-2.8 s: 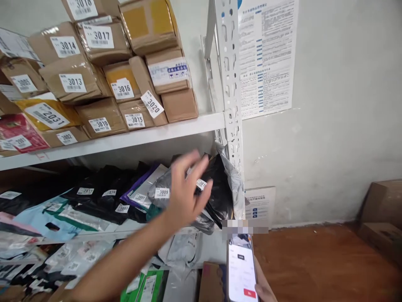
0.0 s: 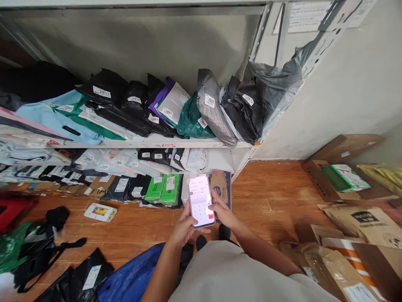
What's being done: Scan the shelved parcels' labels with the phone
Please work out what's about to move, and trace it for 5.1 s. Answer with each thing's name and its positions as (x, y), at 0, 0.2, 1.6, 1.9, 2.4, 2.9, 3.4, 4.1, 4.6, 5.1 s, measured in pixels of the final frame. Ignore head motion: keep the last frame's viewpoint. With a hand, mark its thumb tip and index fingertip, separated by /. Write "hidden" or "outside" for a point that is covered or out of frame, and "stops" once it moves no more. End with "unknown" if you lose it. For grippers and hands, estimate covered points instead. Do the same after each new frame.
smartphone: (201, 200) (201, 201) (202, 196) (203, 195) (212, 192) (254, 174) (276, 169) (259, 171) hidden hidden
left hand: (198, 222)/(194, 195) (198, 221)/(193, 194) (197, 216)/(194, 190) (195, 215)/(196, 188) (206, 212)/(204, 186) (259, 191)/(241, 172) (283, 184)/(261, 168) (242, 170)/(239, 169) (188, 159)/(188, 157) (194, 160)/(191, 158)
right hand: (209, 209)/(201, 190) (208, 206)/(202, 190) (211, 205)/(204, 185) (209, 201)/(204, 184) (221, 200)/(213, 182) (261, 178)/(253, 167) (283, 169)/(273, 162) (262, 163)/(253, 166) unknown

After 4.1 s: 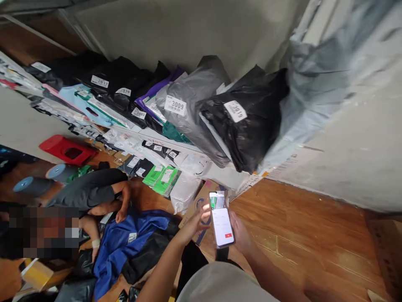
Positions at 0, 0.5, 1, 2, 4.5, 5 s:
smartphone: (221, 219) hidden hidden (195, 163) (192, 160) (192, 160)
translucent white plastic parcel: (192, 163) (192, 163) (192, 163) (181, 158) hidden hidden
left hand: (202, 206)/(207, 200) (179, 160)/(181, 158) (185, 163)/(184, 160) (191, 160)/(189, 158) unknown

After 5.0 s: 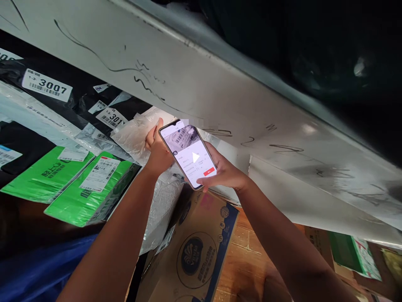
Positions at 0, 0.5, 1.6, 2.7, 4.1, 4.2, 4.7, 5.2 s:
smartphone: (188, 154) (193, 160) (209, 207) (206, 192) (196, 206) (195, 207) (197, 203) (211, 177)
right hand: (197, 184)/(192, 145) (203, 192)/(197, 150) (218, 216)/(207, 195) (217, 198)/(209, 184) unknown

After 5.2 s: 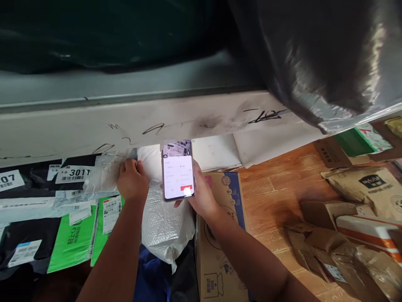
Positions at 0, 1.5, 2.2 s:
right hand: (193, 166)/(181, 159) (172, 199)/(183, 162) (177, 203)/(183, 163)

